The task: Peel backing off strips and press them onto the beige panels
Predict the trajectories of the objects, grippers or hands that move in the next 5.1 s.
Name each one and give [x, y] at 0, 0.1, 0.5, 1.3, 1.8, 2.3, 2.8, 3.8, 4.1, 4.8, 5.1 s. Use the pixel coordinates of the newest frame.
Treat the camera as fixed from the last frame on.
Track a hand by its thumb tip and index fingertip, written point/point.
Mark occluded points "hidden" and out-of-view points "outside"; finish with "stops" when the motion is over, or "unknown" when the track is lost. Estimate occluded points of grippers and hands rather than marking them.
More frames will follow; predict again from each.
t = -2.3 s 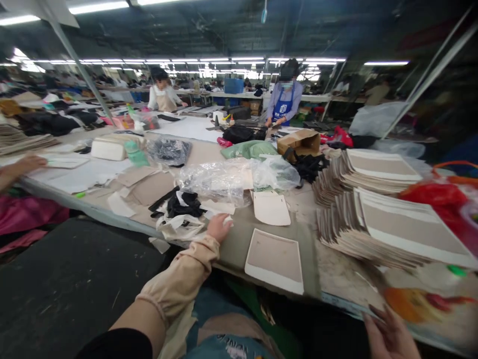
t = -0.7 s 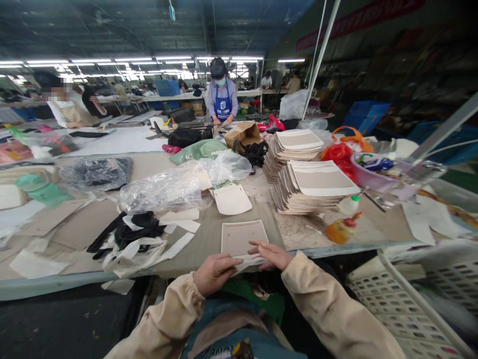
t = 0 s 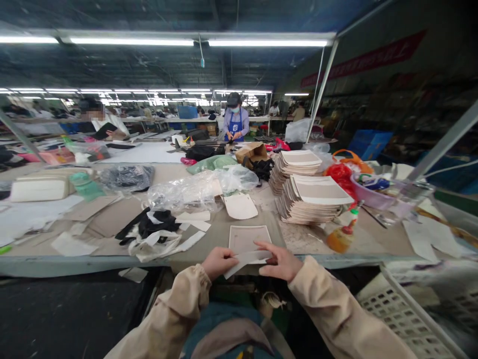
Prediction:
long white strip: [247, 260] [246, 260] [250, 245] [250, 236] [249, 235] [248, 235] [249, 234] [250, 238] [250, 238] [247, 229] [247, 228]
left hand: [239, 262]/[236, 266] [238, 261]/[235, 265] [236, 244]/[232, 248] [237, 235]/[234, 238] [234, 236]/[232, 237] [233, 234]/[232, 236] [233, 236]/[231, 237] [237, 241]/[235, 228] [237, 241]/[237, 231] [236, 236]/[237, 228] [237, 238]/[240, 227]
right hand: [262, 270]/[254, 246] [259, 265]/[255, 256] [263, 245]/[264, 249] [265, 239]/[269, 242] [263, 238]/[267, 239] [263, 236]/[266, 236] [265, 233]/[264, 232] [267, 238]/[266, 233] [267, 235]/[265, 233] [256, 223]/[258, 218] [253, 224]/[254, 217]

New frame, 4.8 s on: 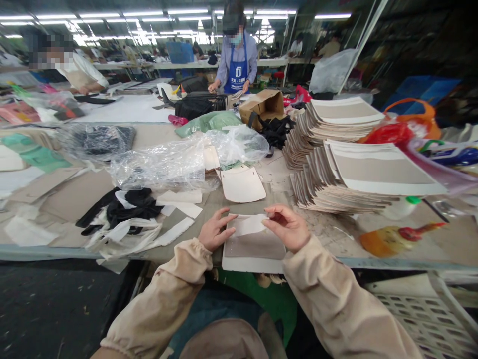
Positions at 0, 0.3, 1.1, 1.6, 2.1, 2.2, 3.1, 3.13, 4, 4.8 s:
long white strip: [249, 224] [248, 224] [254, 230] [257, 229] [258, 229] [258, 230] [258, 225] stops
left hand: [233, 229]/[236, 216] [235, 234]/[240, 217] [236, 224]/[232, 227] [239, 224]/[236, 225] [241, 229]/[236, 227] [241, 229]/[237, 228] [244, 225]/[238, 226] [244, 225]/[238, 226] [244, 224]/[239, 226] [241, 220]/[240, 220]
right hand: [264, 221]/[267, 212] [259, 224]/[262, 211] [276, 233]/[273, 221] [279, 233]/[275, 229] [273, 234]/[277, 231] [273, 235]/[278, 233] [274, 228]/[278, 228] [274, 227]/[278, 228] [270, 231]/[280, 225] [271, 226]/[280, 223]

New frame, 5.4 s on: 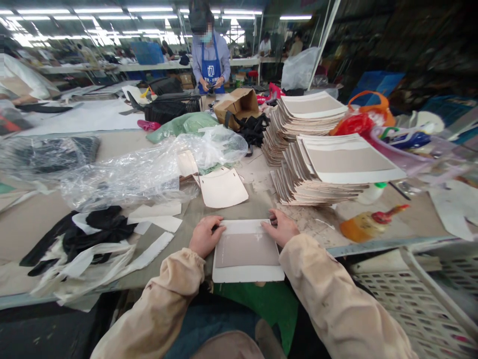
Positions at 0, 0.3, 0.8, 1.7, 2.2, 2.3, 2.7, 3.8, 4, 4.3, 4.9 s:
beige panel with white border: [247, 250] [247, 250] [247, 251] [246, 250] [246, 251] [246, 250] [248, 250] [251, 255] [253, 261] [259, 273] [262, 285]
long white strip: [244, 228] [244, 228] [244, 228] [244, 228] [244, 228] [244, 228] [244, 228] [246, 230] [248, 233] [251, 242] [252, 250]
left hand: [224, 227]/[221, 229] [224, 227]/[221, 221] [223, 227]/[222, 219] [222, 227]/[220, 221] [222, 227]/[220, 222] [222, 227]/[220, 221] [223, 225]/[219, 219] [222, 231]/[225, 227] [221, 235]/[223, 230] [223, 247]/[227, 238] [227, 263]/[228, 247]
right hand: [263, 224]/[268, 212] [264, 225]/[268, 212] [264, 225]/[267, 211] [266, 225]/[267, 212] [265, 225]/[268, 212] [265, 225]/[269, 209] [266, 222]/[271, 204] [267, 222]/[264, 218] [272, 223]/[270, 217] [278, 227]/[273, 218] [283, 233]/[271, 228]

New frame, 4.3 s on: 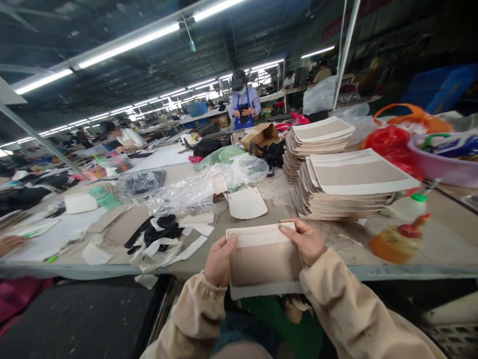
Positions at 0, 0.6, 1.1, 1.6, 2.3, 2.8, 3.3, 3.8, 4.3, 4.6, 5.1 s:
left hand: [237, 236]/[242, 233] [238, 244]/[242, 238] [239, 248]/[241, 235] [239, 241]/[243, 238] [235, 241]/[233, 233] [238, 247]/[245, 237] [240, 246]/[245, 236] [237, 243]/[239, 231] [228, 237]/[227, 233] [217, 240]/[220, 237] [211, 224]/[211, 221]
right hand: [281, 227]/[280, 223] [285, 232]/[278, 230] [286, 230]/[280, 229] [276, 235]/[278, 233] [282, 225]/[282, 228] [287, 230]/[282, 221] [285, 236]/[278, 226] [339, 225]/[333, 214] [307, 243]/[301, 234] [302, 244]/[298, 235] [280, 241]/[277, 234]

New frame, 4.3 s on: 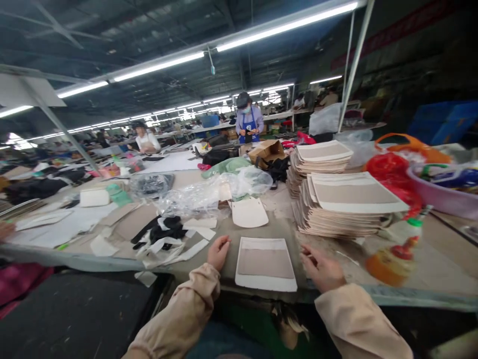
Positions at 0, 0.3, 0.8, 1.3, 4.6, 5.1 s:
left hand: [231, 242]/[230, 238] [220, 244]/[223, 241] [215, 228]/[216, 226] [204, 228]/[201, 225] [180, 230]/[183, 226] unknown
right hand: [305, 254]/[301, 246] [300, 255]/[298, 247] [280, 251]/[278, 245] [273, 249]/[269, 244] unknown

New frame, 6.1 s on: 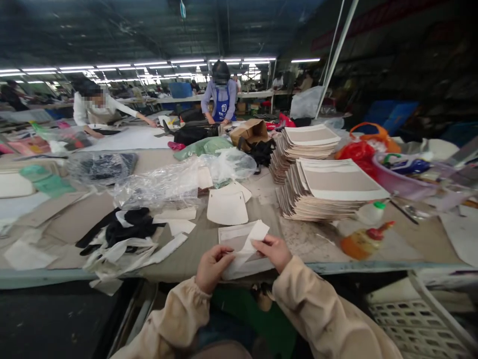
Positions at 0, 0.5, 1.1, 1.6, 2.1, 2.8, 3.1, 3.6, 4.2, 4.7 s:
short white strip: [251, 242] [276, 220] [259, 227] [256, 231] [254, 232] [249, 241] [250, 229] [256, 229] [264, 220] [251, 229]
left hand: [234, 255]/[233, 254] [218, 249]/[223, 244] [217, 256]/[226, 250] stops
right hand: [251, 242]/[250, 241] [280, 227]/[275, 222] [257, 242]/[256, 243] [256, 243]/[255, 242] [250, 242]/[251, 236] [251, 245]/[247, 241] [260, 237]/[259, 229] [253, 240]/[251, 241] [272, 223]/[270, 224] [250, 241]/[250, 245]

